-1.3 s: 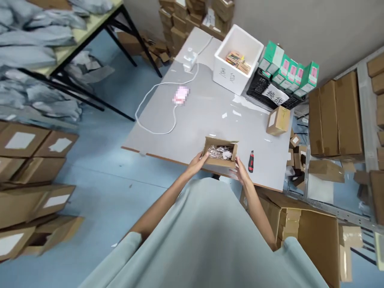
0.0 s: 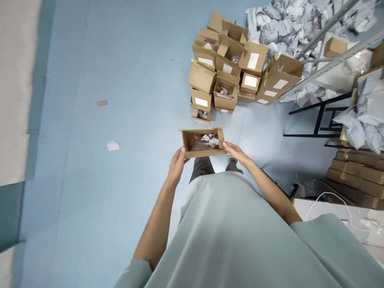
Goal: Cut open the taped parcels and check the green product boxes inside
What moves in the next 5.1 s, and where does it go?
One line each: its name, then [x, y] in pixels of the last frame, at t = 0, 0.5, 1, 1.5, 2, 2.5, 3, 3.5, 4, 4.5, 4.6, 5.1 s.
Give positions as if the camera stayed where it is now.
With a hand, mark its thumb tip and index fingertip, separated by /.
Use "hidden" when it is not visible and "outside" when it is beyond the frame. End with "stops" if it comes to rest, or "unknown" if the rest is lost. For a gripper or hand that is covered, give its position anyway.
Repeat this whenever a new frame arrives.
small open cardboard box with packing paper: [204, 142] [191, 118] [197, 114] [197, 109] [197, 109] [197, 109] hidden hidden hidden hidden hidden hidden
left hand: [184, 146]/[188, 146] [170, 106]/[174, 111] [184, 98]/[185, 106] [181, 104]/[183, 109] [178, 111]/[177, 113] [194, 178]/[192, 169] outside outside outside outside outside outside
right hand: [222, 142]/[220, 141] [197, 113]/[197, 117] [202, 107]/[201, 112] [202, 110]/[203, 112] [198, 112]/[199, 115] [218, 209]/[217, 202] outside outside outside outside outside outside

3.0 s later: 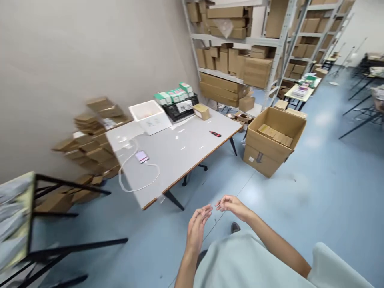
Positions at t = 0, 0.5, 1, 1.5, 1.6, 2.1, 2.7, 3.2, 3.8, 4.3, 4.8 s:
large open cardboard carton: [273, 140] [273, 140] [273, 140] [273, 140] [265, 136] [266, 134] [265, 129] [267, 122] [271, 126] stops
left hand: [206, 211]/[205, 216] [221, 157]/[221, 161] [243, 126]/[241, 130] [259, 131]/[260, 134] [259, 134]/[259, 138] [258, 138]/[257, 142] [258, 139]/[256, 142] [257, 140]/[256, 142] [275, 142]/[274, 143] [269, 148]/[271, 142] [267, 144]/[267, 145]
right hand: [218, 206]/[222, 207] [231, 156]/[234, 161] [252, 136]/[254, 140] [276, 141]/[275, 141] [276, 143]/[276, 145] [277, 146]/[276, 148] [276, 146]/[275, 149] [275, 146]/[274, 147] [280, 145]/[284, 146] [273, 139]/[276, 138] [272, 137]/[275, 135]

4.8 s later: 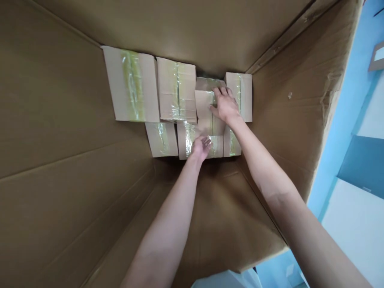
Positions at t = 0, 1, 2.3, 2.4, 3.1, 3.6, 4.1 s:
small taped cardboard parcel: [210, 112] [187, 209] outside stops
small taped cardboard parcel: [214, 147] [214, 147] [214, 147] [214, 147] [214, 147] [212, 139] [212, 153]
left hand: [206, 136]/[205, 132] outside/[63, 268] outside outside [210, 202]/[209, 197] [212, 154]/[212, 155] [211, 166]/[210, 164]
right hand: [205, 103]/[209, 87] outside/[248, 243] outside outside [225, 192]/[221, 180] [207, 135]/[209, 125] [209, 146]/[209, 135]

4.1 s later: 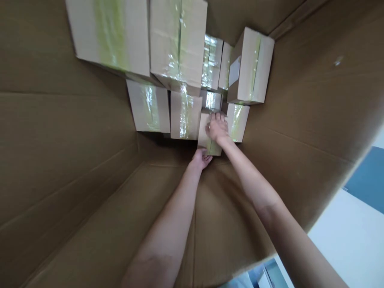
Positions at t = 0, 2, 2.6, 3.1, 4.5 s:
small taped cardboard parcel: [210, 134] outside outside stops
small taped cardboard parcel: [178, 44] [178, 44] [178, 44] [178, 44] [189, 48]

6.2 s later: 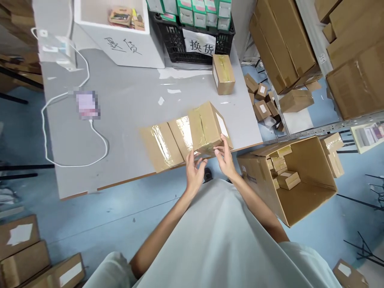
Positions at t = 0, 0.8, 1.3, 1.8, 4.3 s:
small taped cardboard parcel: [161, 146] [139, 151] hidden hidden hidden
small taped cardboard parcel: [182, 137] [170, 143] [186, 142] [209, 140] hidden
small taped cardboard parcel: [208, 129] [196, 141] [212, 140] [229, 138] [229, 138]
small taped cardboard parcel: [264, 168] [264, 168] [264, 168] [264, 168] [292, 182]
left hand: [205, 158]/[196, 146] [172, 167]/[156, 159] unknown
right hand: [214, 148]/[219, 133] [210, 155]/[212, 148] unknown

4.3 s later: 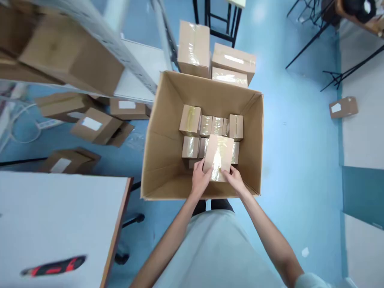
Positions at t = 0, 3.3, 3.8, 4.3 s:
small taped cardboard parcel: [218, 158] outside outside outside
left hand: [210, 167]/[206, 158] outside outside [128, 256]/[116, 232]

